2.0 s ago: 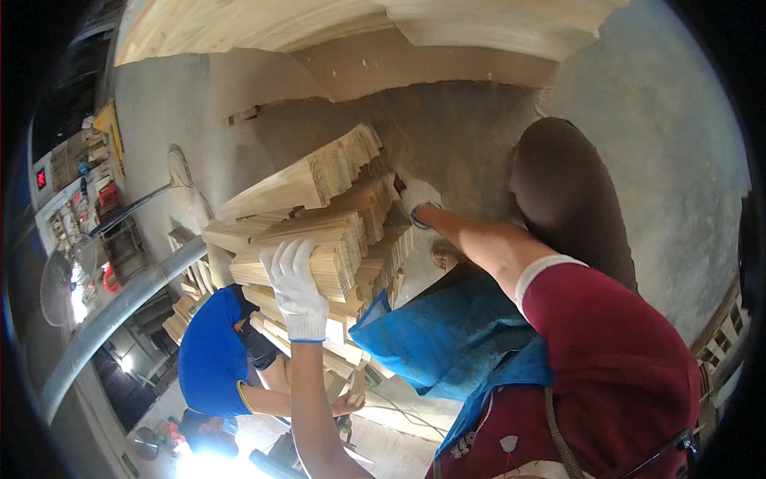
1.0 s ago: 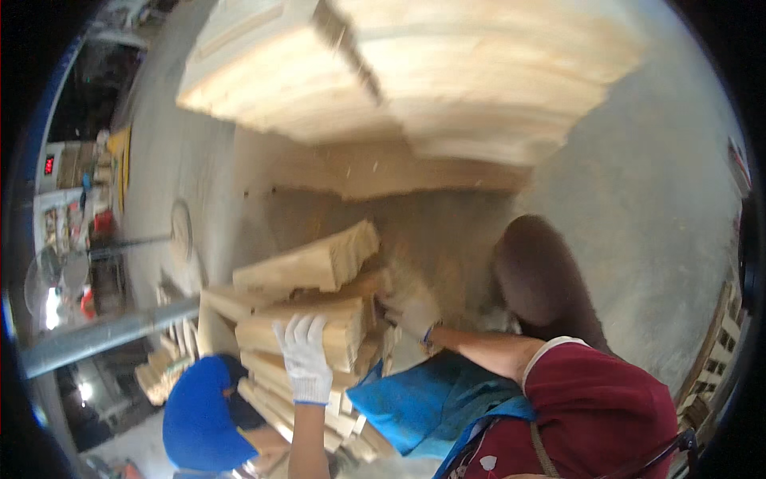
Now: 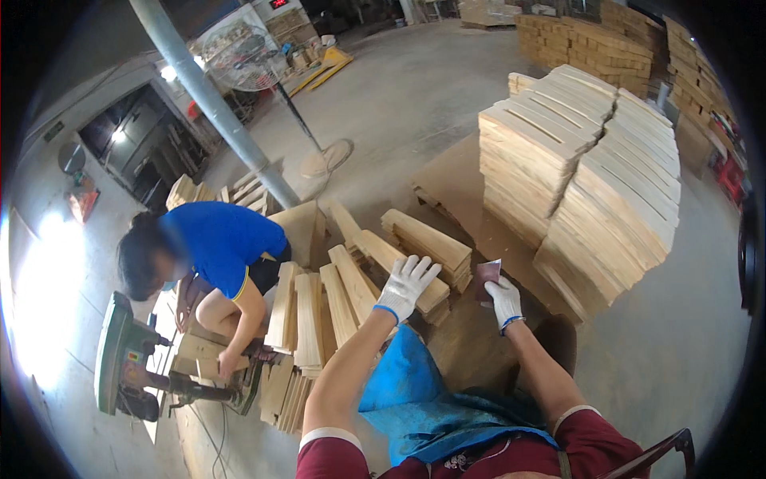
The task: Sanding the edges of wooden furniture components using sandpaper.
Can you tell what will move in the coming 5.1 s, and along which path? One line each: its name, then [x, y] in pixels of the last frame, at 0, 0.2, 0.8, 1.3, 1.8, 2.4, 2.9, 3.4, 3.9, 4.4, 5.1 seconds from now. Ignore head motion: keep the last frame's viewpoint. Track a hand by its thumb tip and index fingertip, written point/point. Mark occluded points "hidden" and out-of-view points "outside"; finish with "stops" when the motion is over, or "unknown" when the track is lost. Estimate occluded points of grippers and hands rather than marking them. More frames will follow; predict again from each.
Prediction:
dark red sandpaper: [487, 279] [485, 276] [501, 265] [507, 257] [520, 240] [531, 242] [540, 235] [580, 224] [575, 177] [555, 178] [528, 136]
small wooden stool with brown seat: hidden hidden hidden hidden outside [524, 478] outside [293, 466] [242, 257] [255, 213] [299, 166]
left hand: [413, 290]/[435, 264] [410, 297]/[434, 268] [365, 404]/[362, 403] outside outside [576, 477]/[584, 455] outside outside [141, 175]/[144, 193] [172, 96]/[166, 117] [274, 106]/[268, 113]
right hand: [487, 284]/[483, 279] [485, 280]/[482, 272] [506, 265]/[500, 259] [505, 255]/[500, 256] [517, 247]/[516, 246] [533, 229]/[529, 230] [546, 237]/[544, 240] [579, 220]/[575, 224] [578, 174]/[575, 181] [558, 173]/[555, 182] [533, 136]/[533, 140]

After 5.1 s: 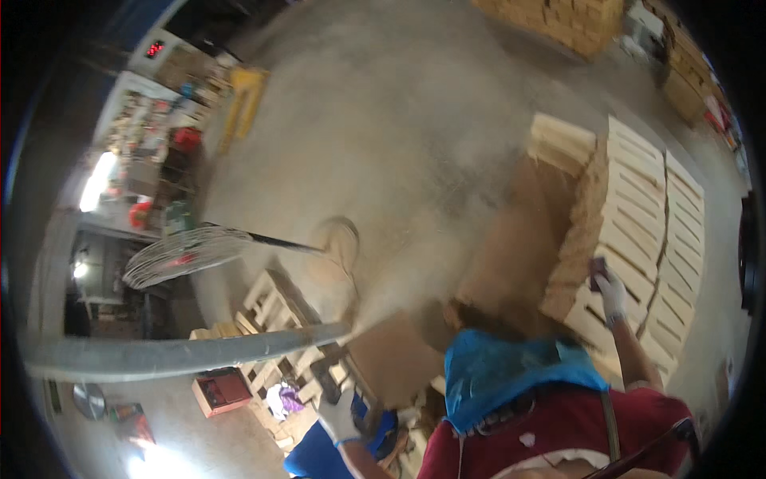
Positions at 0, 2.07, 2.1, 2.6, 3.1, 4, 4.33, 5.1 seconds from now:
dark red sandpaper: [597, 273] [452, 342] [454, 341] [485, 313] [518, 285] [485, 299] [498, 284] [548, 245]
small wooden stool with brown seat: [377, 363] [382, 180] [385, 181] hidden hidden hidden hidden hidden
left hand: [350, 386]/[343, 387] [365, 180]/[362, 181] [368, 180]/[367, 182] [390, 189]/[392, 190] [432, 177]/[436, 175] [477, 202]/[480, 211] [480, 167]/[488, 169] [608, 228]/[621, 231]
right hand: [604, 283]/[601, 275] [445, 340]/[447, 338] [449, 339]/[451, 337] [482, 313]/[484, 312] [515, 289]/[519, 288] [481, 298]/[488, 300] [492, 280]/[500, 283] [547, 243]/[552, 244]

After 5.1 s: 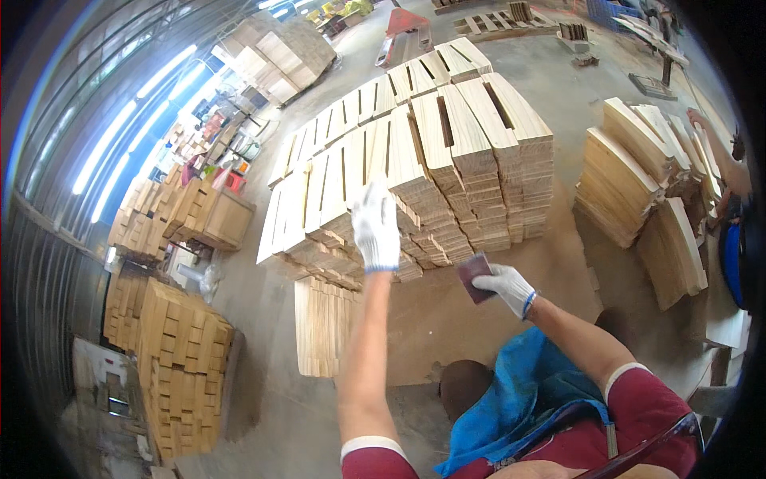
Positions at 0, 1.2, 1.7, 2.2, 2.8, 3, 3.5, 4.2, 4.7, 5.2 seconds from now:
dark red sandpaper: [476, 278] [429, 217] [414, 210] [439, 193] [460, 220] [444, 194] [453, 198] [504, 200] [521, 221] [512, 201]
left hand: [393, 199]/[384, 181] [411, 166]/[404, 149] [403, 170]/[404, 151] [404, 169]/[405, 152] [424, 156]/[436, 137] [422, 157]/[443, 144] [419, 159]/[439, 146] [466, 132]/[464, 112] [501, 136]/[502, 124] [500, 137]/[500, 123]
right hand: [476, 280]/[471, 276] [429, 203]/[428, 210] [407, 196]/[409, 205] [441, 186]/[443, 197] [455, 212]/[459, 213] [444, 180]/[442, 189] [454, 187]/[452, 195] [502, 192]/[504, 198] [526, 209]/[523, 213] [515, 190]/[517, 191]

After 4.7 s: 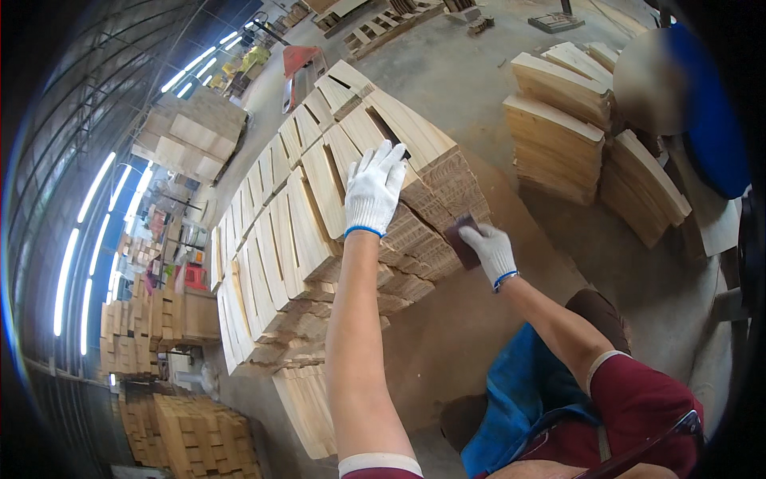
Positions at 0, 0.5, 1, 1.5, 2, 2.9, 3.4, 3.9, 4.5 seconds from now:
dark red sandpaper: [464, 241] [446, 228] [471, 214] [441, 239] [452, 296] [485, 245] [545, 278] [496, 313] hidden
left hand: [403, 164]/[400, 147] [402, 166]/[398, 147] [401, 162]/[394, 139] [416, 158]/[413, 135] [414, 157]/[412, 134] [415, 157]/[415, 134] [508, 252]/[490, 220] [489, 308]/[481, 292] [545, 143]/[549, 165]
right hand: [464, 227]/[464, 230] [442, 216]/[446, 213] [460, 202]/[459, 199] [434, 226]/[433, 223] [440, 286]/[442, 284] [474, 244]/[476, 246] [523, 270]/[520, 262] [604, 203]/[596, 194] [590, 118]/[582, 134]

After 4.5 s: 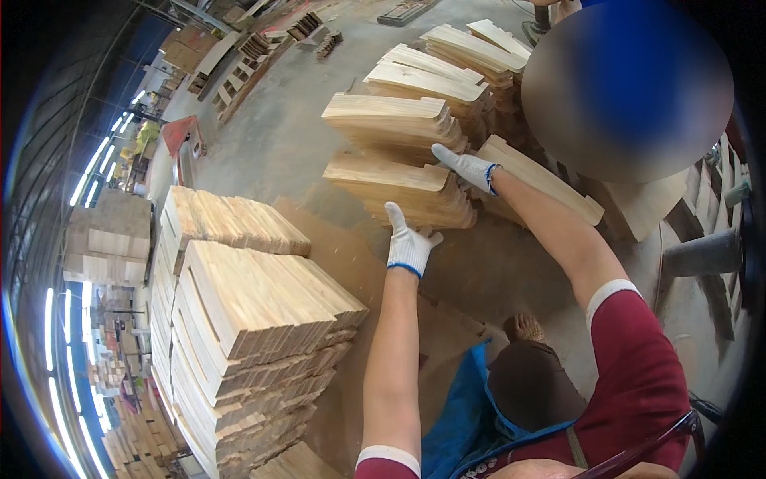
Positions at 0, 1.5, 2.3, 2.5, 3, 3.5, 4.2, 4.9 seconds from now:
bundle of curved wooden slats: [393, 182] [407, 244] outside outside outside outside outside outside
left hand: [382, 206]/[408, 211] [430, 276]/[435, 259] outside outside outside outside outside outside
right hand: [431, 149]/[436, 161] [425, 221]/[415, 236] outside outside outside outside outside/[367, 468] outside/[370, 472]

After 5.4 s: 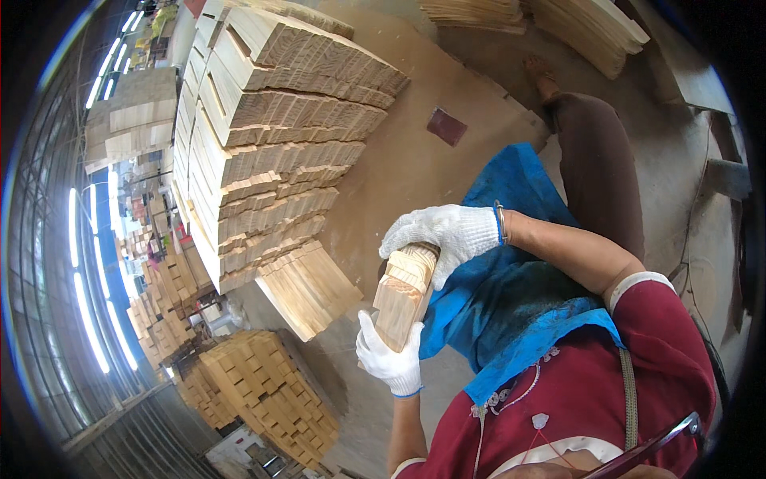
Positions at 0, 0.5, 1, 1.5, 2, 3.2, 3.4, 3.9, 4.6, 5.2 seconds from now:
dark red sandpaper: [446, 126] [445, 131] [400, 159] [446, 213] [445, 218] [430, 219] [426, 219] [382, 231] [385, 247] [478, 166]
bundle of curved wooden slats: [405, 293] [413, 291] [415, 290] [404, 286] [399, 286] [395, 290] [393, 287] [394, 291] [389, 308] [437, 259]
left hand: [418, 323]/[361, 314] [421, 333]/[365, 317] [416, 336]/[360, 317] [414, 326]/[354, 311] [407, 325]/[351, 309] [411, 329]/[363, 316] [408, 328]/[363, 315] [408, 321]/[364, 309] [431, 267]/[394, 257] [455, 195]/[433, 167]
right hand: [437, 287]/[389, 254] [441, 126]/[453, 109] [383, 152]/[380, 155] [423, 202]/[428, 197] [417, 208]/[422, 201] [410, 206]/[415, 210] [410, 209]/[415, 218] [361, 217]/[368, 212] [348, 246]/[350, 235] [469, 141]/[452, 119]

